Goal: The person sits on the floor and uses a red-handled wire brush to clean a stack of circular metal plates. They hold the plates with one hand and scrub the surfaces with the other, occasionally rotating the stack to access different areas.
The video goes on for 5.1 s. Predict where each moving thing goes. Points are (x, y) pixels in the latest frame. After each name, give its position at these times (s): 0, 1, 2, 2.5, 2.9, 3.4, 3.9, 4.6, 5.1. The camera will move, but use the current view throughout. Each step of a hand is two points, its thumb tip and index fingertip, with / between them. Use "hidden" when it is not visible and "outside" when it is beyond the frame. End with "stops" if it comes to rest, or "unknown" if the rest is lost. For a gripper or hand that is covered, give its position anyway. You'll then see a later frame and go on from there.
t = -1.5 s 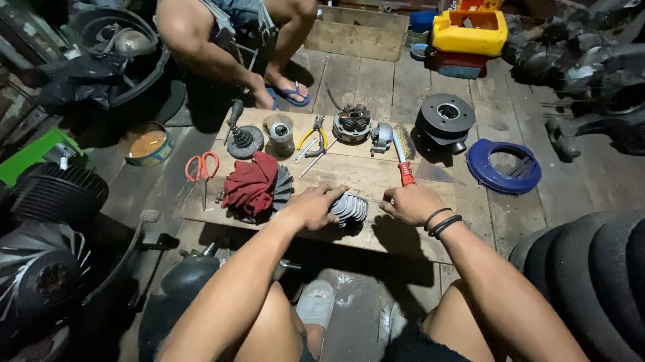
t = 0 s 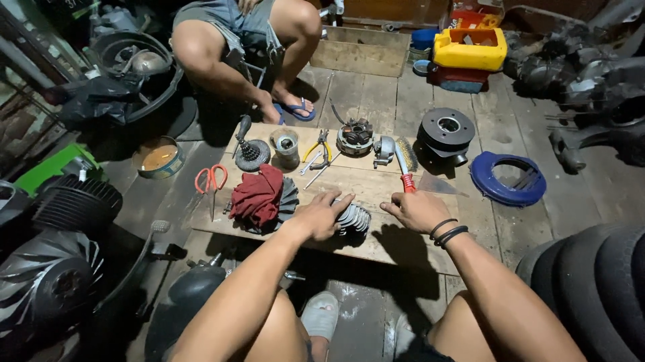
left hand: (341, 228)/(352, 195) (338, 235)/(349, 192) (342, 227)/(346, 188) stops
right hand: (382, 205)/(397, 213) (395, 205)/(392, 207) (388, 198)/(383, 195) (393, 201)/(393, 201) stops

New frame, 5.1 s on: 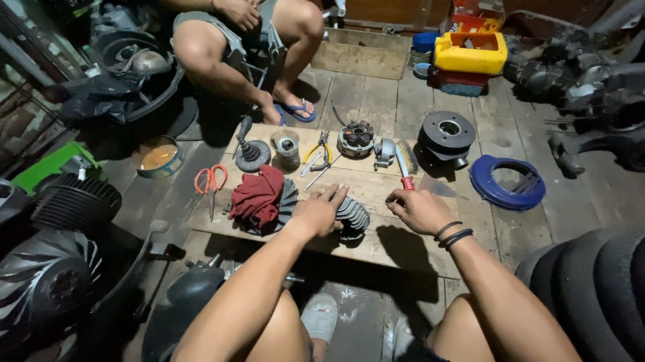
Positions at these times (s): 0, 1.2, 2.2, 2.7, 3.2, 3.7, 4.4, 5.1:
left hand: (342, 227)/(344, 189) (343, 227)/(344, 189) (345, 235)/(345, 205) stops
right hand: (393, 205)/(392, 205) (387, 209)/(386, 207) (382, 214)/(379, 214) (379, 209)/(377, 210) (378, 209)/(378, 213) (377, 217)/(376, 216) (377, 216)/(374, 217) (381, 211)/(379, 212)

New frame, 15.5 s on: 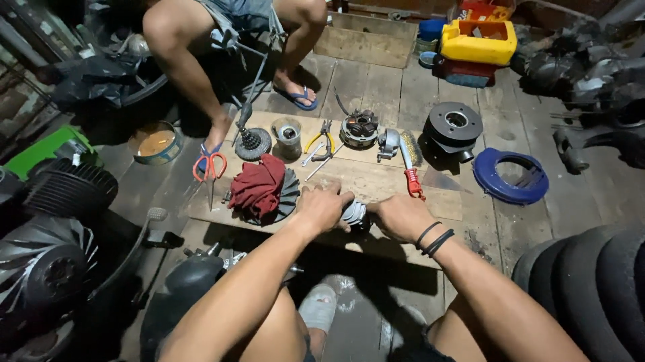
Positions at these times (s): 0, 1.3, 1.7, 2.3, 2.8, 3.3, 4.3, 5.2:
right hand: (374, 217)/(378, 216) (381, 214)/(385, 215) (379, 212)/(382, 215) (383, 213)/(381, 212) (380, 211)/(380, 214) (382, 209)/(383, 213) (383, 211)/(383, 213) (388, 207)/(383, 202)

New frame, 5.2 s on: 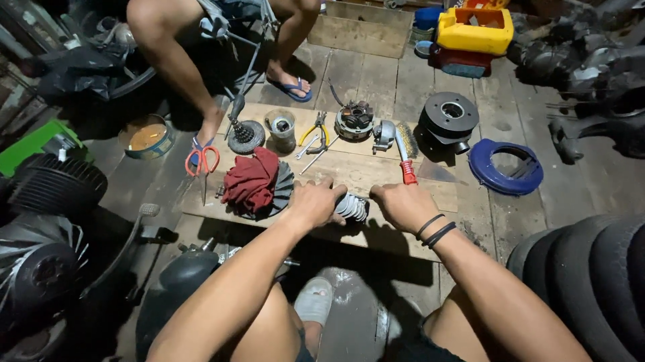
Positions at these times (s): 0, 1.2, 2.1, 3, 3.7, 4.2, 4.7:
right hand: (384, 200)/(378, 195) (371, 208)/(372, 209) (376, 205)/(374, 201) (377, 201)/(376, 203) (375, 204)/(371, 200) (375, 206)/(372, 202) (373, 212)/(371, 211)

